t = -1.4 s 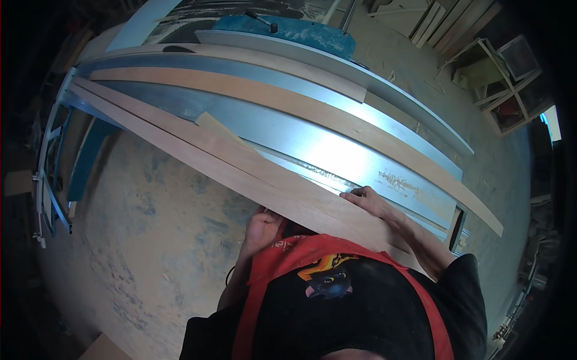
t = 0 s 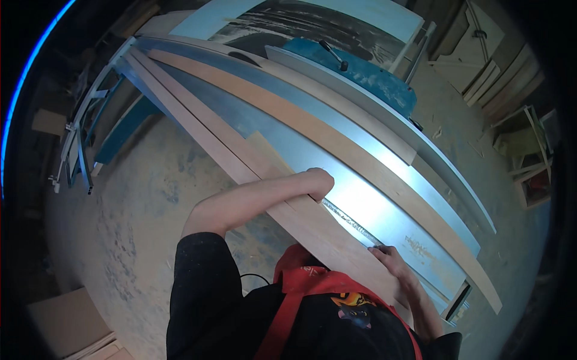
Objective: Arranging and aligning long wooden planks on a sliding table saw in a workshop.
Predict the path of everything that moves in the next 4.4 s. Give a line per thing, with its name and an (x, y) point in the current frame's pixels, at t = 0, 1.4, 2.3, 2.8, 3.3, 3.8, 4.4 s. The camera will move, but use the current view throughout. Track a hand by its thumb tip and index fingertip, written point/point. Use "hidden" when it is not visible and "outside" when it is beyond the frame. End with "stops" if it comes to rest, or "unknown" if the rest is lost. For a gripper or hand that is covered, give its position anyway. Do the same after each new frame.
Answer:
short MDF push stick: (281, 167) (343, 203) (400, 180) (427, 209) (452, 201) (443, 188) (436, 189)
long pale wooden plank: (316, 90) (316, 90) (316, 90) (316, 90) (320, 106) (313, 102) (316, 101)
left hand: (313, 197)/(316, 190) (327, 183)/(336, 180) (358, 171)/(372, 151) (404, 191)/(421, 183) (353, 145)/(355, 130) (347, 141)/(350, 125) (361, 151)/(361, 133)
right hand: (370, 249)/(372, 254) (371, 248)/(372, 256) (437, 221)/(442, 215) (438, 258)/(437, 261) (467, 238)/(468, 246) (462, 228)/(463, 231) (458, 232)/(458, 235)

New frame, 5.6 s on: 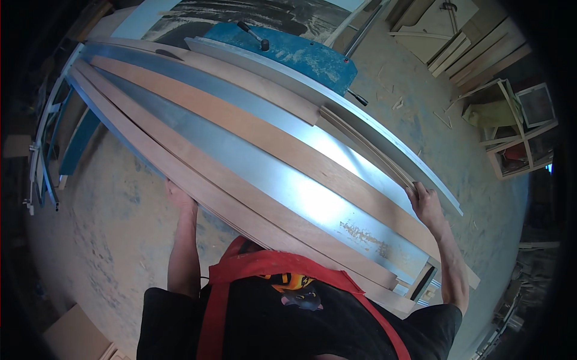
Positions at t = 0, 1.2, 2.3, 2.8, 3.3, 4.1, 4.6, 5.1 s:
short MDF push stick: (370, 148) (334, 135) (290, 98) (259, 79) (228, 68) (194, 59) (122, 32) (99, 80)
long pale wooden plank: (221, 72) (224, 88) (200, 66) (188, 58) (155, 49) (146, 43) (129, 33) (129, 33)
metal sliding saw table: (270, 175) (276, 170) (252, 147) (241, 130) (207, 113) (184, 100) (140, 86) (110, 70)
left hand: (173, 176)/(169, 169) (154, 167)/(152, 161) (138, 143)/(137, 138) (133, 132)/(131, 126) (123, 127)/(122, 123) (107, 114)/(107, 109) (105, 115)/(106, 112) (102, 118)/(103, 111)
right hand: (408, 192)/(413, 191) (390, 170)/(396, 169) (344, 124)/(350, 121) (308, 98)/(315, 94) (266, 78)/(274, 74) (222, 64)/(228, 60) (136, 41)/(147, 43) (111, 77)/(115, 76)

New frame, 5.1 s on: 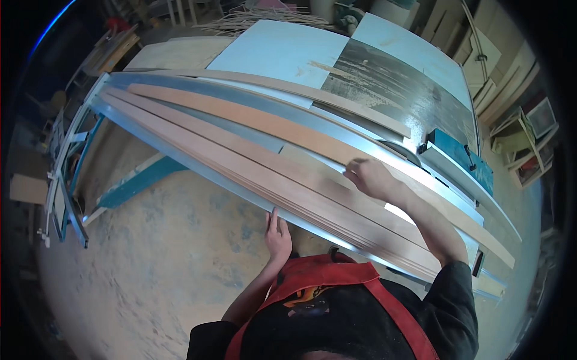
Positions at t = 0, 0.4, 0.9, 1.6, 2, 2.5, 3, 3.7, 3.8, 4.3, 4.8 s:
short MDF push stick: (325, 175) (357, 179) stops
thin wooden offcut strip: (293, 104) (269, 97) (278, 97) (302, 137) (321, 222) (293, 196) (348, 202) (324, 106) (293, 112) (264, 110) (242, 114)
left hand: (280, 222)/(272, 209) (241, 242)/(239, 234) (240, 219)/(237, 211) (290, 108)/(296, 99) (214, 112)/(212, 116) (208, 96)/(204, 99) (219, 70)/(220, 71) (326, 111)/(327, 100) (316, 120)/(319, 106) (281, 102)/(283, 97) (230, 95)/(225, 91)
right hand: (348, 175)/(350, 173) (314, 115)/(319, 114) (313, 116)/(317, 120) (394, 240)/(403, 241) (338, 235)/(346, 246) (340, 208)/(331, 234) (383, 247)/(391, 253) (326, 141)/(330, 153) (309, 160)/(313, 172) (312, 215)/(305, 229) (345, 213)/(340, 225)

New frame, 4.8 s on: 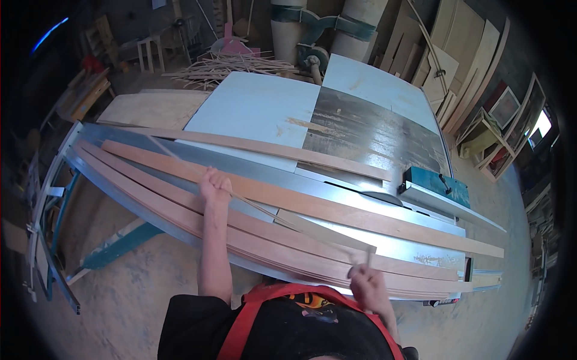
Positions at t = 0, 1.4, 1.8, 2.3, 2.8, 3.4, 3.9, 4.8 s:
long pale wooden plank: (266, 148) (266, 148) (266, 148) (266, 148) (245, 138) (289, 121) (282, 107) (252, 215)
thin wooden offcut strip: (243, 200) (268, 199) (285, 169) hidden hidden hidden hidden hidden
left hand: (215, 169)/(209, 165) (286, 197)/(290, 189) (226, 219)/(223, 211) (227, 227)/(226, 218) (237, 225)/(236, 215) (231, 154)/(221, 129) (229, 115)/(232, 100) (258, 236)/(284, 225)
right hand: (353, 272)/(349, 281) (335, 267)/(348, 271) (315, 227)/(320, 240) (250, 132)/(257, 123) (286, 154)/(289, 145) (395, 133)/(388, 114) (395, 115)/(389, 99) (385, 282)/(391, 263)

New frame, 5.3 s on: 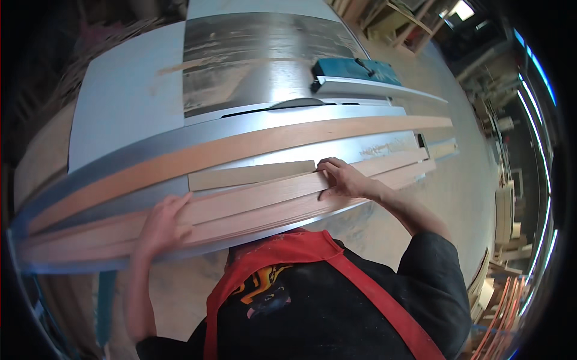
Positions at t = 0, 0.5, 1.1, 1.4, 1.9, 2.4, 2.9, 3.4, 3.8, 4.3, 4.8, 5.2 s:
long pale wooden plank: (248, 198) (293, 186) stops
metal sliding saw table: (261, 160) (261, 160) (295, 161) (298, 158) (301, 163) (319, 157) (332, 155) (347, 145) (352, 140) (365, 149) (390, 144) (417, 129)
left hand: (187, 228)/(192, 195) (174, 172)/(178, 146) (178, 182)/(192, 149) (176, 181)/(190, 143) (197, 182)/(208, 150) (237, 165)/(251, 155) (254, 167)/(268, 159) (286, 162)/(301, 155) (315, 156)/(324, 152) (360, 152)/(369, 144) (395, 141)/(397, 133) (406, 130)/(409, 123)
right hand: (323, 196)/(321, 169) (379, 177)/(384, 171) (388, 186)/(376, 193) (392, 185)/(379, 191) (381, 190)/(373, 190) (392, 185)/(383, 180) (392, 186)/(383, 181) (400, 179)/(393, 176) (411, 165)/(404, 163) (429, 163)/(427, 163) (440, 159)/(438, 158) (448, 148)/(444, 148)

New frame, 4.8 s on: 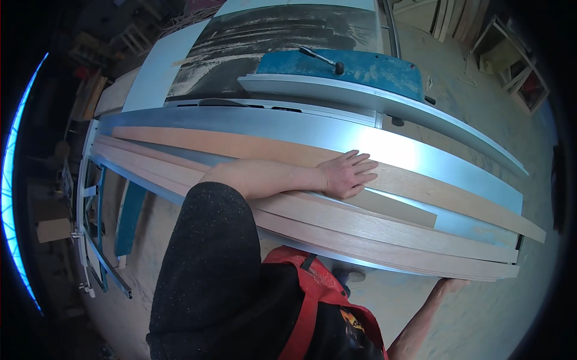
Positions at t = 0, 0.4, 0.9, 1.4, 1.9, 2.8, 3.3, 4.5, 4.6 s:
long orange-toned wooden plank: (338, 166) (338, 166) (338, 166) (468, 189) (489, 191) (486, 166) (468, 155) (447, 141) (447, 143)
metal sliding saw table: (365, 191) (401, 179) (439, 192) (427, 163) stops
left hand: (362, 186)/(375, 175) (422, 185)/(433, 176) (472, 200)/(480, 192) (494, 207)/(498, 197) (502, 206)/(505, 191) (498, 181)/(496, 169) (456, 155)/(443, 145) (420, 132)/(397, 122) (420, 134)/(397, 124)
right hand: (467, 266)/(467, 262) (497, 255)/(492, 251) (512, 266)/(507, 264) (527, 216)/(528, 209) (527, 220)/(529, 206) (527, 206)/(530, 193) (525, 206)/(528, 191) (520, 187)/(523, 173) (519, 187)/(522, 173)

